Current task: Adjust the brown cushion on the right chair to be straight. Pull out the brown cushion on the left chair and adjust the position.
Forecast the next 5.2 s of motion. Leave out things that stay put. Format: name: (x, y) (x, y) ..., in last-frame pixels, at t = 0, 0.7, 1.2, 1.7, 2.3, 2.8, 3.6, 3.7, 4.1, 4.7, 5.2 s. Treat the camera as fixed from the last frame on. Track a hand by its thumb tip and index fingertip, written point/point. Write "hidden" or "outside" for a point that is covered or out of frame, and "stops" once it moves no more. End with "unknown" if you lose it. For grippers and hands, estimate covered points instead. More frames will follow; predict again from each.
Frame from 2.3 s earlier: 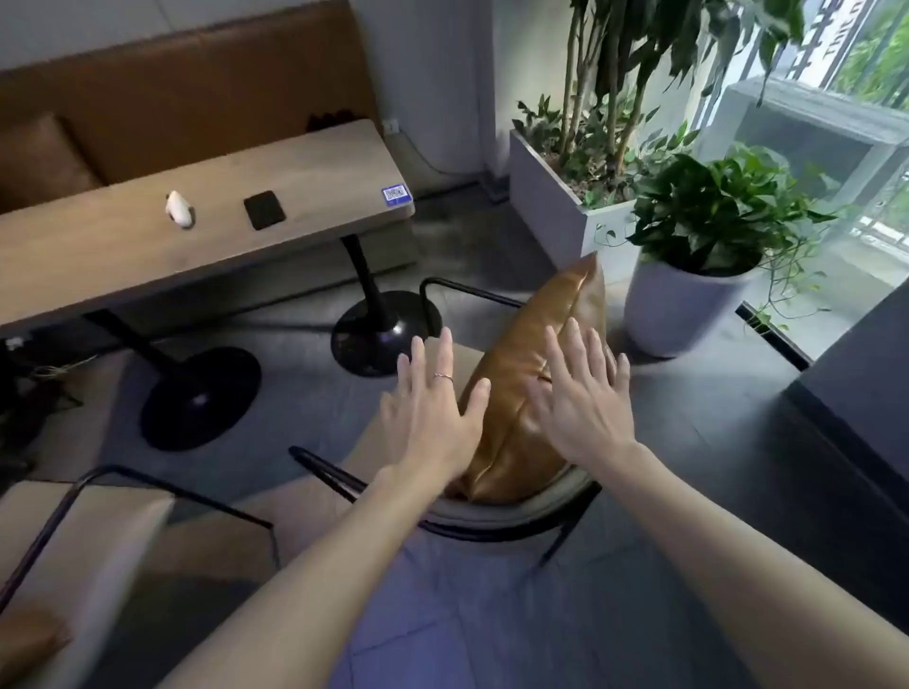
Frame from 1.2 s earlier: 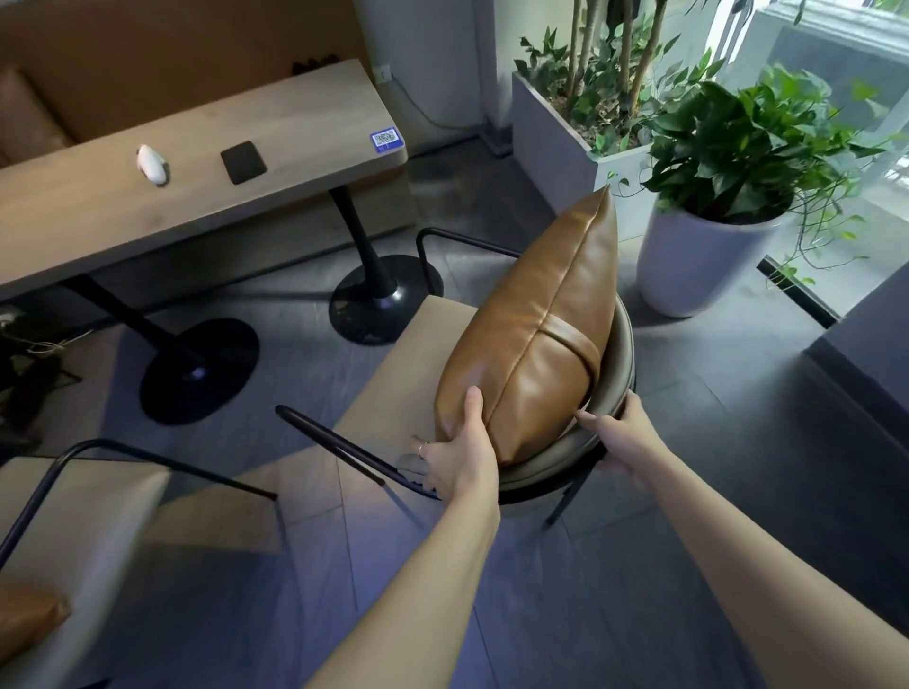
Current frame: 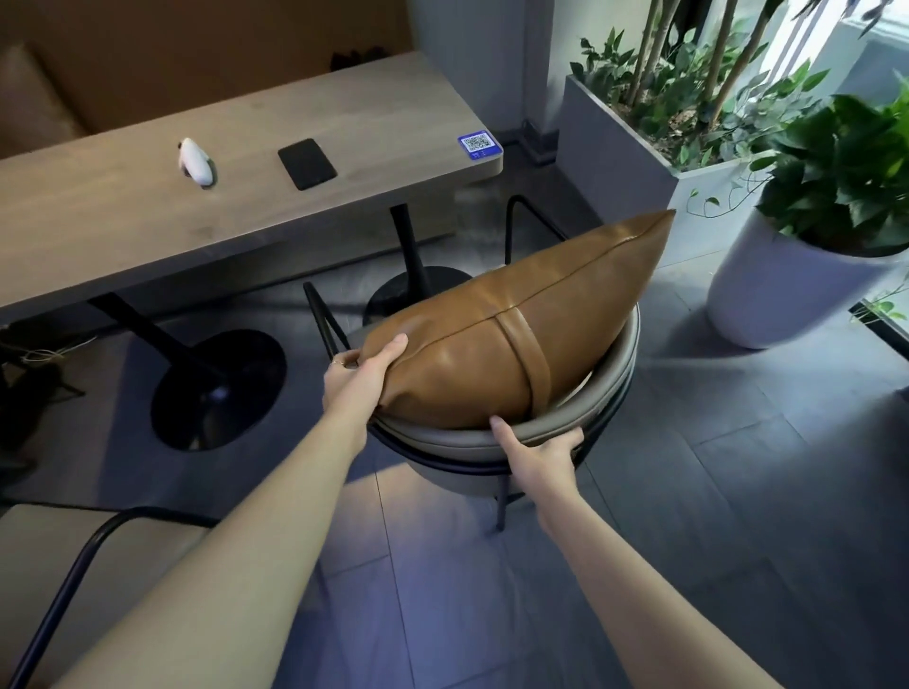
brown leather cushion: (514, 334) (463, 312) (444, 316) (409, 301) (407, 310) (393, 317) (375, 315) (374, 315) (379, 315) (397, 305) (437, 282)
grey chair with black metal frame: (483, 448) (452, 421) (466, 408) (463, 383) (465, 390) (458, 395) (445, 392) (445, 391) (446, 392) (467, 387) (450, 384)
left hand: (404, 330)/(365, 348) (531, 404)/(511, 308) (515, 398)/(507, 307) (498, 368)/(482, 276) (543, 331)/(536, 235) (534, 342)/(525, 246) (520, 342)/(508, 245) (520, 341)/(508, 244) (529, 338)/(517, 240) (511, 297)/(495, 242) (241, 326)/(213, 271)
right hand: (495, 413)/(568, 427) (510, 413)/(548, 401) (537, 348)/(561, 342) (514, 327)/(557, 314) (531, 302)/(547, 289) (525, 316)/(551, 299) (508, 314)/(532, 299) (511, 311)/(533, 297) (514, 315)/(535, 297) (543, 325)/(543, 308) (350, 339)/(349, 288)

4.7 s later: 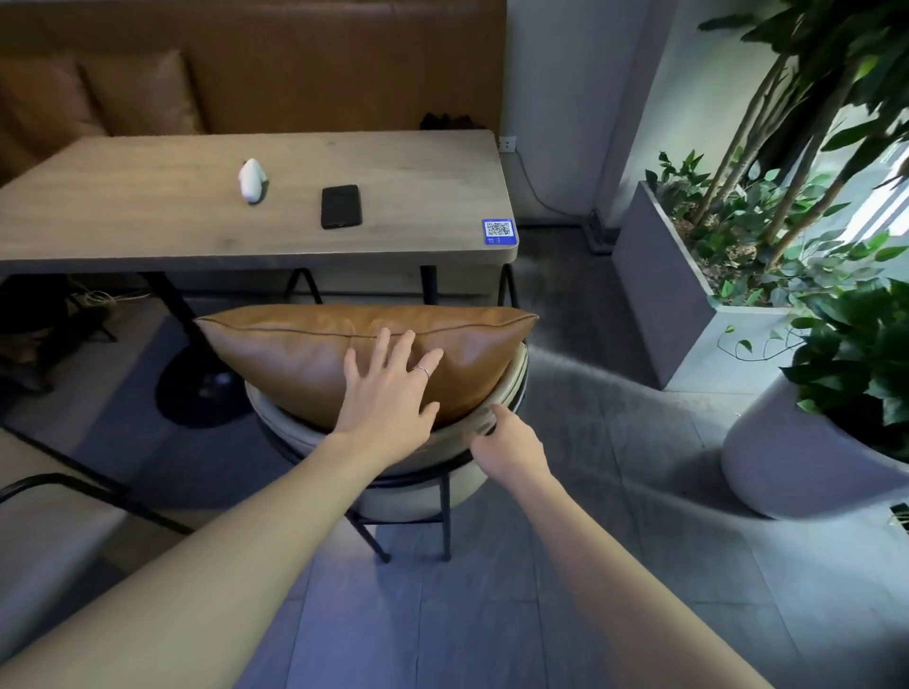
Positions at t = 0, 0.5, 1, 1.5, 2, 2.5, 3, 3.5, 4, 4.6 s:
brown leather cushion: (366, 358) (131, 424) stops
grey chair with black metal frame: (398, 462) (315, 424) stops
brown leather cushion: hidden outside outside outside outside outside outside outside outside (57, 435)
grey chair with black metal frame: (50, 533) (50, 533) (50, 533) (50, 533) (50, 533) (27, 658) outside (33, 679) (117, 584) (168, 514)
left hand: (438, 394)/(440, 337) (81, 370)/(94, 310) unknown
right hand: (470, 431)/(486, 411) (195, 407)/(231, 354) unknown

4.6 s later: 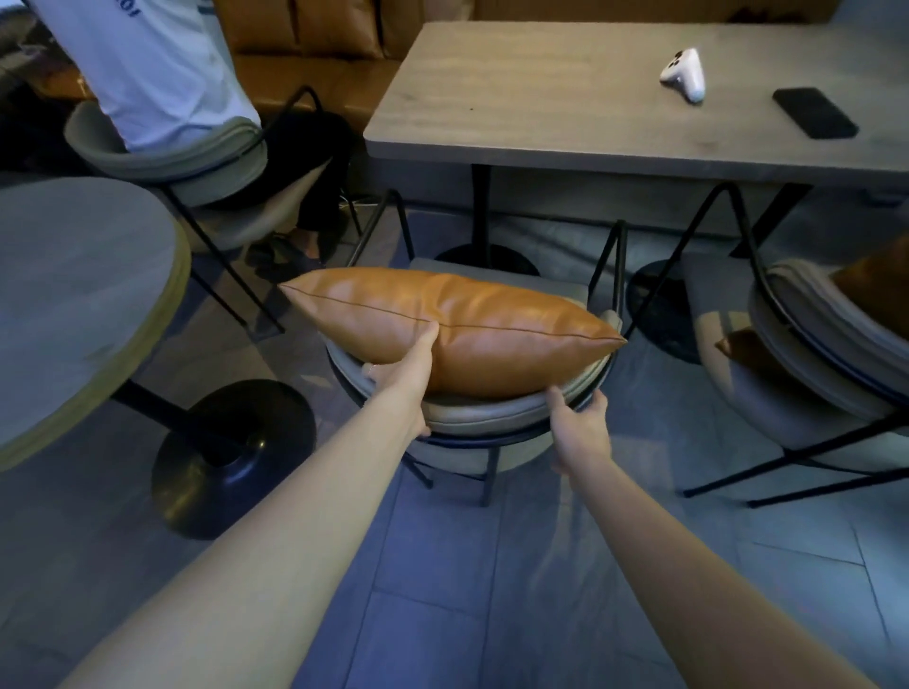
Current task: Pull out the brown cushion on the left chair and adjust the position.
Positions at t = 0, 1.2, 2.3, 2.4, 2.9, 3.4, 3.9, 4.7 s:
brown leather cushion: (452, 331) (457, 304) (429, 292) (428, 285) (432, 272) (435, 276) (423, 270) (423, 270)
grey chair with black metal frame: (476, 416) (469, 385) (456, 379) (456, 374) (464, 363) (469, 366) (462, 363) (454, 365)
left hand: (440, 317)/(369, 369) (372, 271)/(364, 308) (342, 268)/(332, 288) (341, 262)/(334, 281) (350, 250)/(343, 270) (346, 256)/(340, 276) (333, 244)/(336, 274) (323, 236)/(356, 264)
right hand: (547, 381)/(594, 386) (417, 393)/(426, 379) (370, 351)/(372, 341) (368, 345)/(370, 335) (374, 334)/(377, 320) (374, 344)/(376, 320) (362, 340)/(352, 297) (372, 343)/(331, 283)

